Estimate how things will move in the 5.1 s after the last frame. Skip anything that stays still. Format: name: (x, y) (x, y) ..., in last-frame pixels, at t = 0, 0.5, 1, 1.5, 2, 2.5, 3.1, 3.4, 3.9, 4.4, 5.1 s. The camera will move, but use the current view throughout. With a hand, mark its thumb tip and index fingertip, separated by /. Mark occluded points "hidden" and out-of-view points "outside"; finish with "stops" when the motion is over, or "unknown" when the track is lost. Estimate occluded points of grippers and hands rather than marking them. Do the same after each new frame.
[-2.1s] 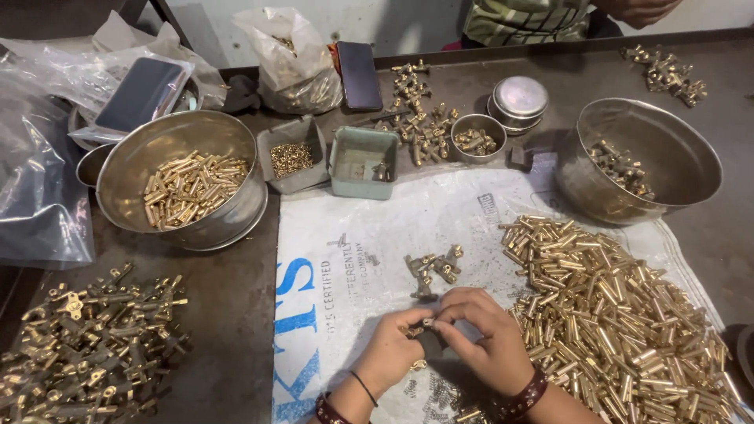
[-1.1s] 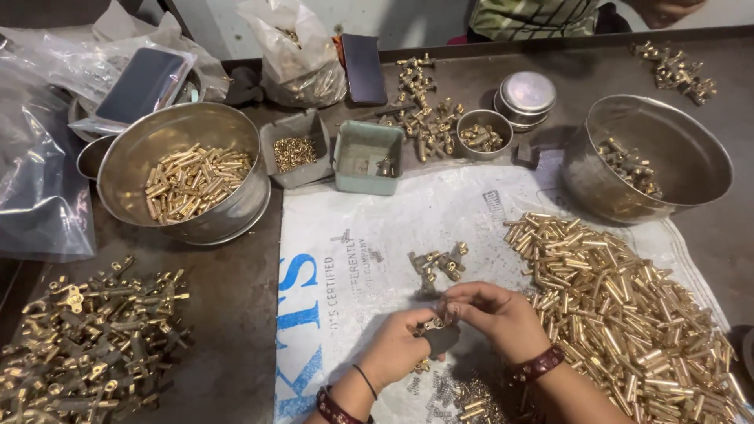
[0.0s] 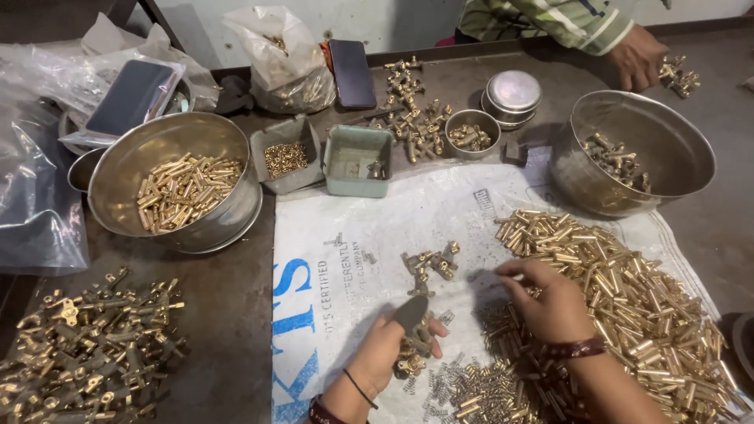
bunch of brass fittings: (419, 283) (419, 283) (419, 283) (419, 283) (419, 283) (421, 303) (423, 324) (434, 335) (428, 325) stops
left hand: (416, 307)/(434, 327) (403, 293)/(426, 323) (406, 306)/(426, 320) (409, 315)/(428, 326) (136, 321)/(89, 313) (422, 286)/(427, 281) (427, 344)/(439, 324) (440, 354)/(455, 337) (429, 344)/(451, 325) (430, 352)/(454, 334) (442, 338)/(448, 332)
right hand: (500, 288)/(495, 274) (499, 311)/(490, 299) (430, 326)/(429, 316) (428, 333)/(433, 323) (489, 299)/(490, 288) (472, 333)/(474, 323) (463, 320)/(463, 305) (451, 333)/(452, 321) (510, 242)/(510, 233) (505, 246)/(505, 234) (459, 327)/(450, 314)

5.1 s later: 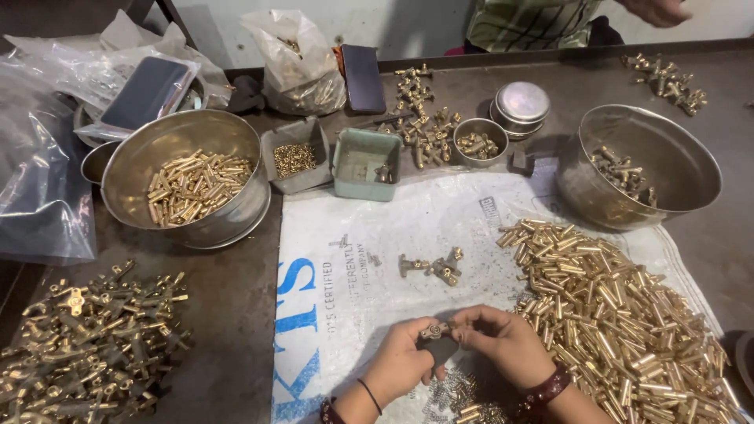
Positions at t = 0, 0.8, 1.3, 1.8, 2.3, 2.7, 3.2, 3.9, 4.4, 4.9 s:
bunch of brass fittings: (435, 332) (442, 340) (438, 342) (429, 355) (427, 345) (421, 346) (423, 352) (424, 350) (428, 339) (431, 328)
brass T-shaped fitting: (455, 256) (455, 256) (455, 256) (455, 256) (455, 256) (455, 256) (455, 256) (456, 259) (473, 292) hidden
left hand: (447, 346)/(453, 340) (438, 363)/(455, 351) (436, 361)/(450, 350) (434, 336)/(445, 350) (428, 329)/(442, 349) (416, 316)/(427, 346) (422, 319)/(431, 339) (427, 322)/(436, 345) (433, 345)/(448, 324) (433, 345)/(446, 330)
right hand: (464, 336)/(456, 322) (458, 323)/(447, 313) (456, 329)/(446, 320) (516, 293)/(511, 284) (499, 312)/(496, 302) (439, 339)/(438, 328) (436, 347)/(439, 333) (461, 271)/(455, 250) (481, 301)/(467, 285) (463, 363)/(459, 349)

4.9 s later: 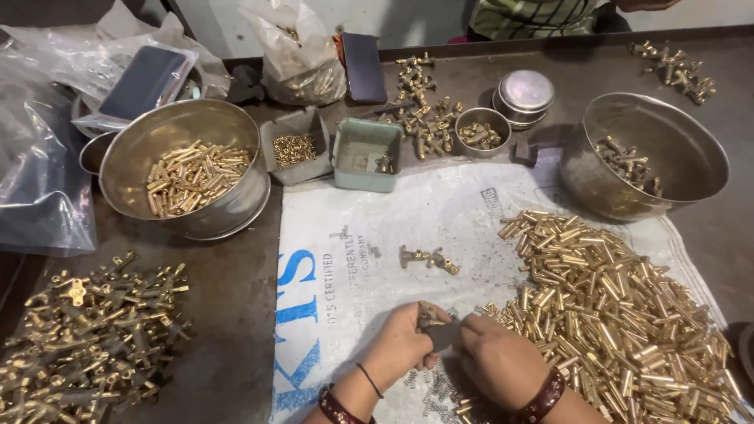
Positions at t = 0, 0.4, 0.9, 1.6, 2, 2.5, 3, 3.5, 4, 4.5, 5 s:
bunch of brass fittings: (431, 320) (434, 331) (434, 335) (434, 327) (432, 328) (432, 326) (433, 335) (430, 338) (426, 343) (419, 335) (419, 336)
left hand: (433, 337)/(446, 323) (438, 351)/(445, 343) (451, 352)/(455, 338) (446, 340)/(456, 321) (443, 342)/(452, 332) (441, 344)/(450, 334) (436, 355)/(451, 342) (431, 356)/(448, 343) (432, 316)/(437, 344) (417, 295)/(430, 338) (416, 294)/(429, 326)
right hand: (463, 355)/(459, 341) (455, 332)/(455, 320) (516, 242)/(504, 227) (472, 301)/(475, 290) (457, 313)/(452, 301) (462, 331)/(452, 308) (459, 316)/(458, 310) (446, 331)/(450, 319) (504, 309)/(501, 297) (493, 339)/(483, 328) (438, 324)/(433, 314)

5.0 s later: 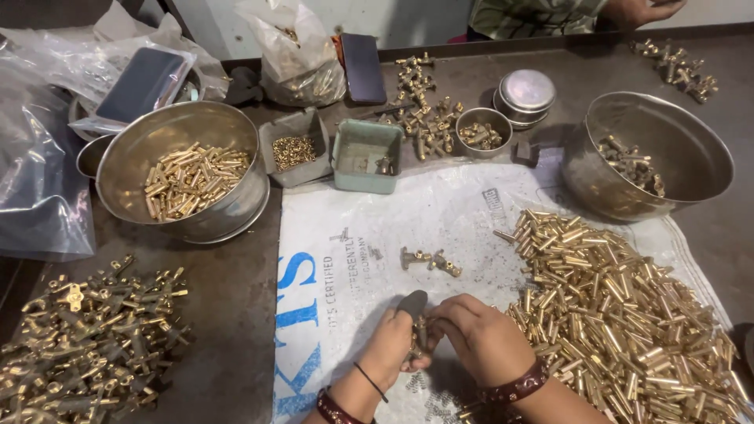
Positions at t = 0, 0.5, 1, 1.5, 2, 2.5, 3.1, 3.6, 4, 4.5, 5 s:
bunch of brass fittings: (419, 337) (418, 343) (420, 343) (418, 343) (420, 328) (417, 319) (424, 323) (429, 322) (433, 322) (435, 329) (415, 354)
brass pin: (504, 236) (504, 236) (504, 236) (504, 236) (504, 236) (504, 236) (504, 236) (487, 256) (446, 312) (442, 317) hidden
left hand: (416, 294)/(429, 327) (421, 312)/(436, 323) (424, 307)/(437, 329) (427, 313)/(441, 313) (428, 310)/(432, 288) (422, 322)/(434, 298) (434, 337)/(449, 320) (446, 329)/(450, 329) (438, 338)/(453, 324) (434, 348)/(451, 339) (433, 323)/(443, 338)
right hand: (439, 325)/(433, 314) (434, 334)/(441, 323) (441, 331)/(444, 318) (460, 262)/(457, 249) (440, 372)/(435, 360) (443, 350)/(441, 333) (446, 319)/(444, 307) (487, 263)/(481, 255) (460, 308)/(451, 302) (450, 307)/(442, 300) (442, 336)/(435, 319)

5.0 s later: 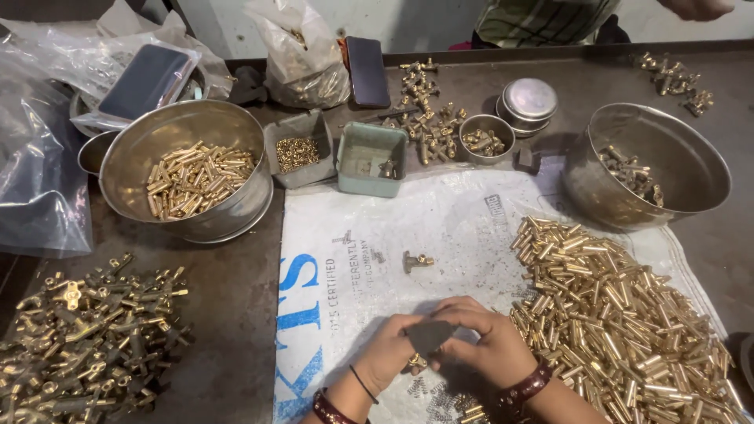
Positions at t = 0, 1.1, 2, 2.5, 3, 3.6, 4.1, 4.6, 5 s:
bunch of brass fittings: (417, 360) (416, 345) (411, 348) (414, 353) (417, 330) (424, 325) stops
brass T-shaped fitting: (416, 261) (416, 261) (416, 261) (417, 280) (419, 298) hidden hidden hidden hidden
left hand: (436, 329)/(445, 344) (419, 305)/(433, 328) (421, 309)/(431, 330) (424, 322)/(432, 326) (422, 323)/(438, 298) (440, 324)/(444, 321) (446, 335)/(452, 325) (443, 340)/(452, 331) (445, 330)/(455, 318)
right hand: (445, 342)/(438, 324) (449, 332)/(444, 319) (431, 336)/(437, 328) (425, 271)/(422, 261) (520, 294)/(515, 282) (502, 298)/(503, 285) (466, 321)/(461, 305) (457, 324)/(455, 308) (489, 290)/(488, 279)

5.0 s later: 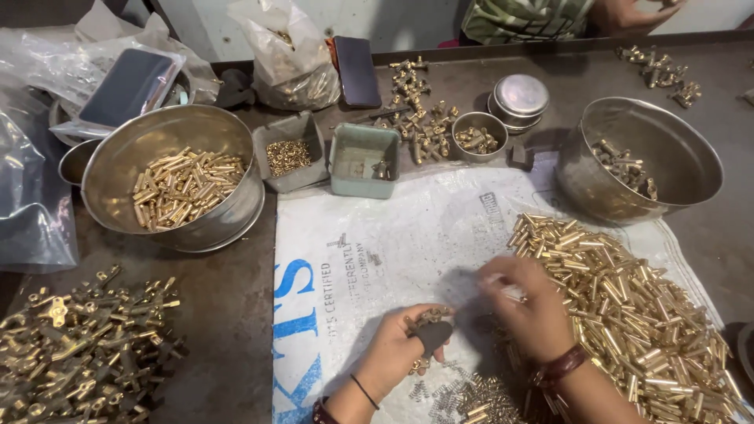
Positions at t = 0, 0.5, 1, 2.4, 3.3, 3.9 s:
bunch of brass fittings: (428, 326) (415, 334) (425, 324) (416, 358) (411, 343) (413, 351)
left hand: (444, 329)/(453, 316) (435, 323)/(436, 322) (443, 331)/(447, 327) (433, 321)/(444, 337) (405, 299)/(424, 313) (419, 297)/(434, 318)
right hand: (487, 286)/(486, 276) (526, 274)/(521, 263) (454, 306)/(447, 294) (450, 328)/(447, 294) (438, 316)/(436, 307) (435, 327)/(440, 318)

